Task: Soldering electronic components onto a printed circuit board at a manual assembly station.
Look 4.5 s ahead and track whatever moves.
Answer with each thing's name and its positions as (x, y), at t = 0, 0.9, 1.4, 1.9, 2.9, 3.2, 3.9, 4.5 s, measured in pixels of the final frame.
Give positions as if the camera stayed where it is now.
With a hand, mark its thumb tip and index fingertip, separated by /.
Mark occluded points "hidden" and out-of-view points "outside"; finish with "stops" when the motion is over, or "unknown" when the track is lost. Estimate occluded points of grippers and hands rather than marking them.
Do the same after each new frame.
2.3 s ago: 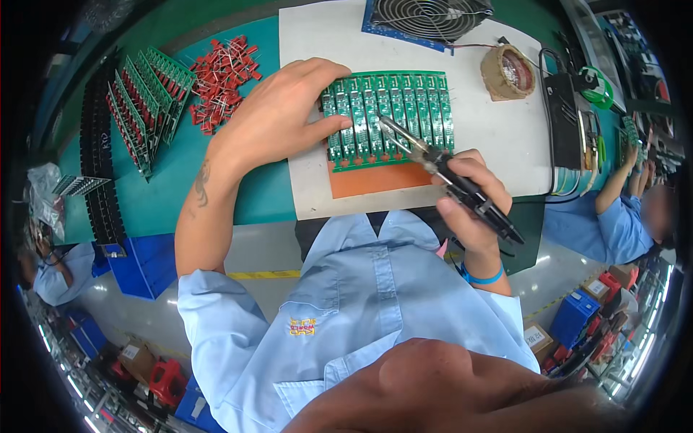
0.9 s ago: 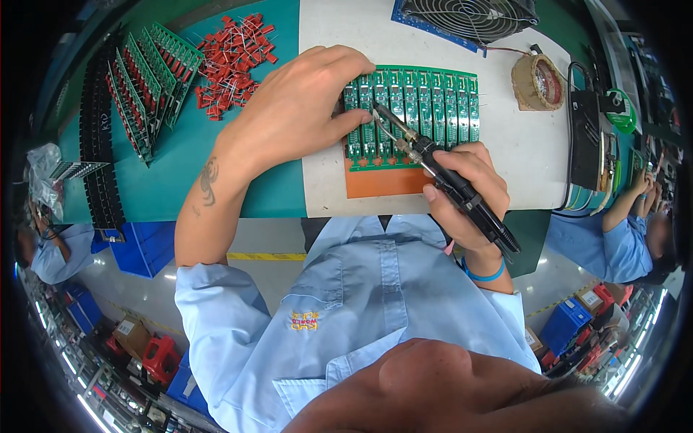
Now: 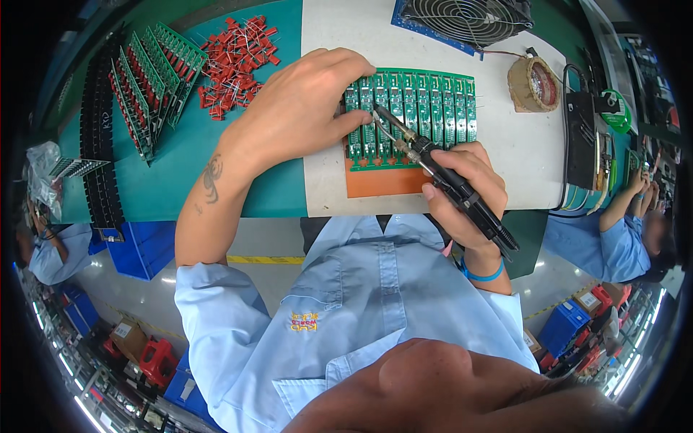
black soldering iron with solder feed tube: (446, 179) (440, 177) (438, 175) (440, 176) (444, 177) (507, 181) (549, 175) (554, 119)
left hand: (352, 109)/(363, 76) (346, 112)/(360, 74) (345, 113)/(359, 81) (346, 113)/(360, 80) (346, 112)/(360, 79) (339, 116)/(354, 79) (310, 96)/(324, 50) (293, 114)/(282, 67)

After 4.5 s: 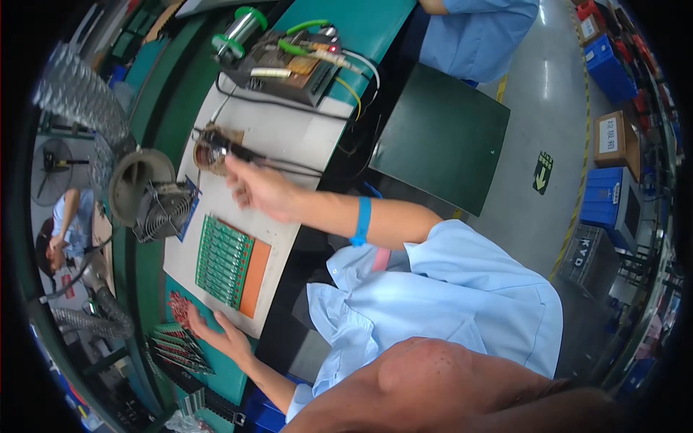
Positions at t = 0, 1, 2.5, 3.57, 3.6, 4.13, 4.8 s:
black soldering iron with solder feed tube: (230, 146) (223, 150) (254, 133) (256, 169) (256, 169) (258, 174) (285, 247)
orange backing plate: (240, 271) (240, 271) (240, 271) (242, 270) (242, 269) (224, 279) (217, 274)
left hand: (215, 312)/(193, 304) (215, 338)/(201, 326) (241, 306)/(219, 309) (295, 242)/(264, 226) (293, 240)/(263, 225) (302, 286)/(273, 271) (256, 283)/(242, 253)
right hand: (228, 167)/(224, 176) (334, 74)/(335, 69) (265, 140)/(270, 112) (262, 176)/(254, 154) (261, 175)/(254, 153) (262, 181)/(254, 157) (316, 252)/(295, 235)

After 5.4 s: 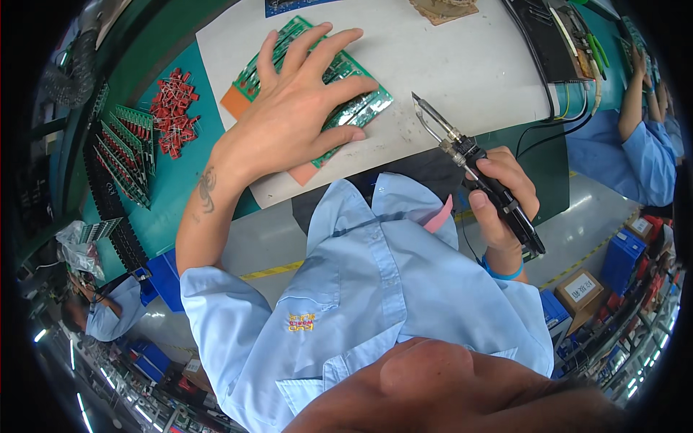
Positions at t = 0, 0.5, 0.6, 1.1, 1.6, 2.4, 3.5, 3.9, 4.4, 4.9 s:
black soldering iron with solder feed tube: (480, 170) (457, 185) (456, 184) (453, 183) (459, 180) (512, 85) (434, 189) (427, 186) stops
orange backing plate: (293, 109) (294, 112) (293, 111) (293, 111) (293, 111) (286, 96) stops
right hand: (466, 199)/(471, 167) (442, 204)/(443, 173) (440, 201)/(440, 171) (437, 202)/(438, 170) (443, 199)/(442, 166) (467, 94)/(481, 60) (425, 210)/(414, 181) (418, 206)/(404, 177) stops

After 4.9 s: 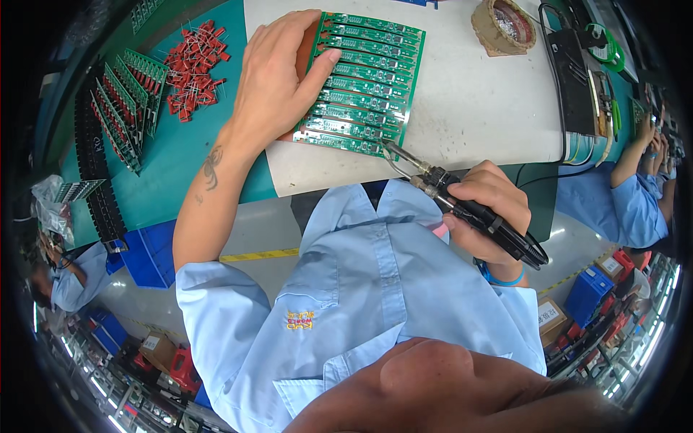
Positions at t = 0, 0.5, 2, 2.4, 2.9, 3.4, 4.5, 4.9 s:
black soldering iron with solder feed tube: (461, 201) (457, 201) (540, 112) (531, 109) (528, 95) (528, 96) (529, 88) (529, 89)
green circuit board panel: (145, 12) (145, 12) outside outside (119, 73) (85, 200) (80, 199) (77, 204)
left hand: (339, 54)/(327, 15) (330, 56)/(320, 21) outside outside unknown
right hand: (445, 219)/(446, 190) (442, 217)/(442, 187) (528, 125)/(541, 104) (519, 111)/(535, 92) (515, 98)/(526, 79) (517, 97)/(528, 78) stops

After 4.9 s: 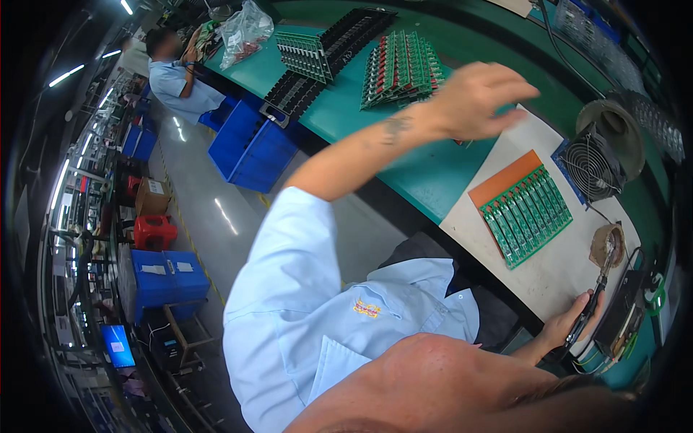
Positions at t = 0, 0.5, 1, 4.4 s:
black soldering iron with solder feed tube: (593, 297) (595, 297) (587, 311) (526, 318)
left hand: (519, 112)/(531, 95) (557, 151)/(562, 134) (550, 163)/(559, 145) (538, 196)/(556, 174)
right hand: (587, 297)/(599, 291) (586, 302)/(598, 296) (578, 304)/(595, 299) (506, 321)/(528, 299)

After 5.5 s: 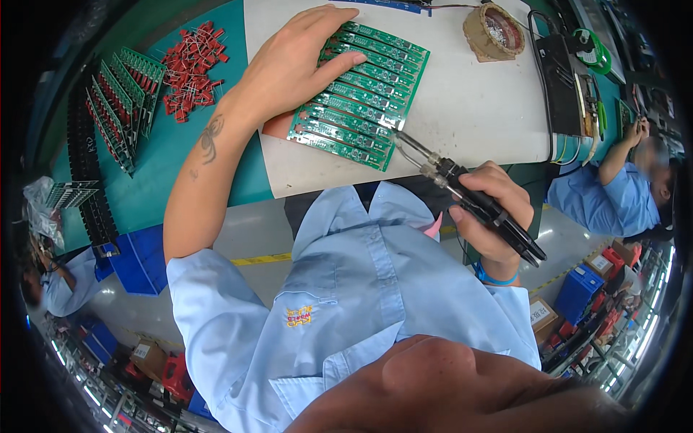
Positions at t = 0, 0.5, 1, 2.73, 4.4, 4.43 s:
black soldering iron with solder feed tube: (469, 196) (460, 187) (459, 187) (484, 167) (465, 176) (465, 176)
right hand: (453, 214)/(459, 178) (445, 206)/(447, 172) (443, 207)/(445, 171) (465, 186)/(475, 150) (447, 194)/(450, 160) (447, 194)/(450, 160)

